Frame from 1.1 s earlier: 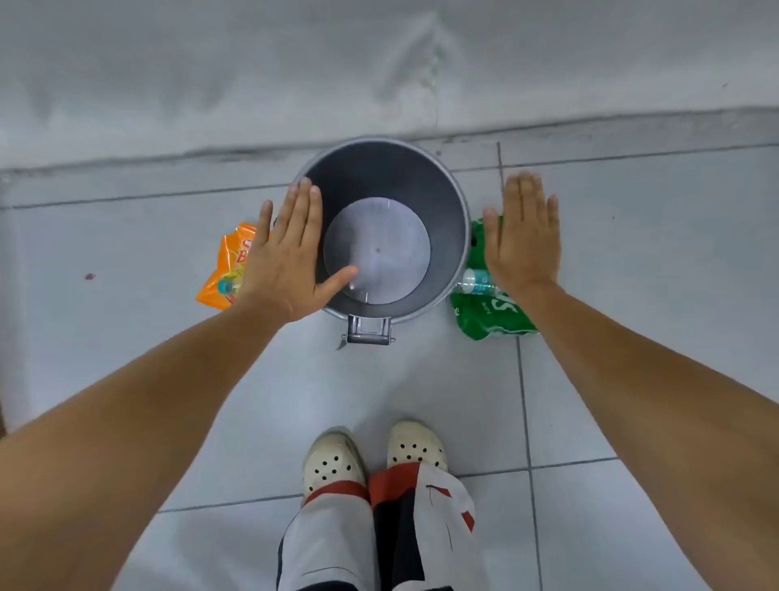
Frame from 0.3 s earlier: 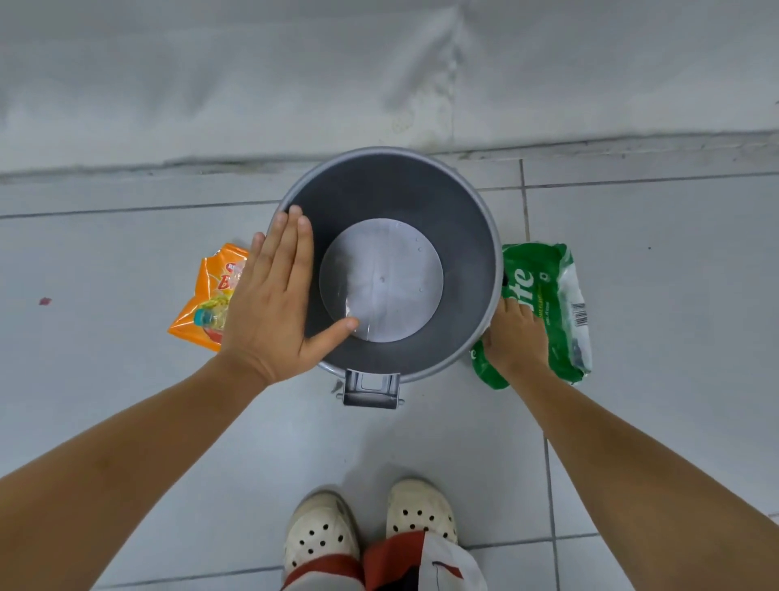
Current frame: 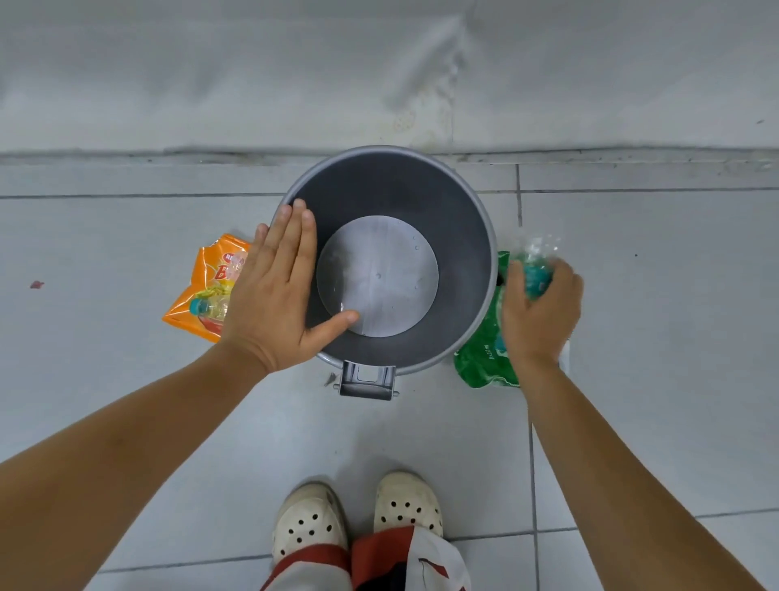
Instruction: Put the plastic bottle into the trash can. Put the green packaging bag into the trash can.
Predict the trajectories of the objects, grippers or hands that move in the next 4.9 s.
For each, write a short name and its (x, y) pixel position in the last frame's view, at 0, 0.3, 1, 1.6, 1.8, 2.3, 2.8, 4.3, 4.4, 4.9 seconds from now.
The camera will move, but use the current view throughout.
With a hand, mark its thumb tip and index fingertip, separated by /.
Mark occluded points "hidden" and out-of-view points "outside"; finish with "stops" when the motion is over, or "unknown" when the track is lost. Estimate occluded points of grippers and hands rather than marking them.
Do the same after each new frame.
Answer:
clear plastic bottle with teal label: (532, 275) (442, 259) (351, 280) (351, 280) (351, 280) (351, 280) hidden hidden hidden hidden
green Sprite packaging bag: (489, 339) (489, 339) (528, 320) (533, 265) (542, 163) (417, 221) (380, 256) (377, 266) stops
clear plastic bottle with teal label: (213, 306) (213, 306) (213, 306) (213, 306) (213, 306) (213, 306) (213, 306) (213, 306) (213, 306) (230, 268)
left hand: (358, 300)/(310, 213) (358, 302)/(312, 215) (359, 300)/(311, 213) (359, 299)/(309, 214) (360, 300)/(310, 214) (363, 309)/(301, 213) (362, 312)/(304, 214) (266, 337)/(247, 273) (257, 337)/(248, 280) (229, 260)/(186, 242)
right hand: (517, 260)/(541, 262) (424, 240)/(460, 223) (442, 347)/(475, 321) (517, 302)/(514, 284) (545, 249)/(547, 215) (398, 289)/(387, 268) (366, 297)/(369, 299) (418, 249)/(475, 194) stops

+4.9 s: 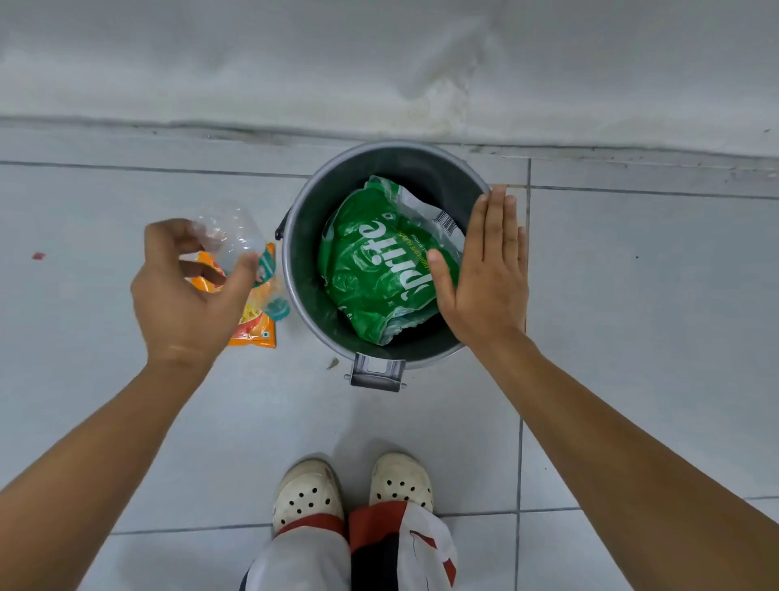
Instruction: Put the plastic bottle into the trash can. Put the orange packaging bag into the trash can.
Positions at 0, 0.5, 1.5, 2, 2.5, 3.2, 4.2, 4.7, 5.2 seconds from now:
clear plastic bottle with teal label: (247, 258) (359, 248) (359, 248) (359, 248) (359, 248) (359, 248) (359, 248) hidden hidden
clear plastic bottle with teal label: hidden hidden hidden (213, 247) (357, 239) (353, 251) (353, 251) hidden hidden
orange snack bag: (247, 307) (247, 307) (247, 307) (247, 307) (247, 307) (247, 307) (212, 240) (369, 260) (392, 244)
left hand: (248, 252)/(206, 233) (329, 228)/(298, 205) unknown
right hand: (436, 246)/(493, 195) (443, 244)/(491, 195) (442, 245)/(493, 194) (441, 244)/(491, 194) (442, 245)/(491, 196) (444, 244)/(491, 195) (448, 244)/(491, 195) (467, 243)/(491, 198) (461, 242)/(487, 197)

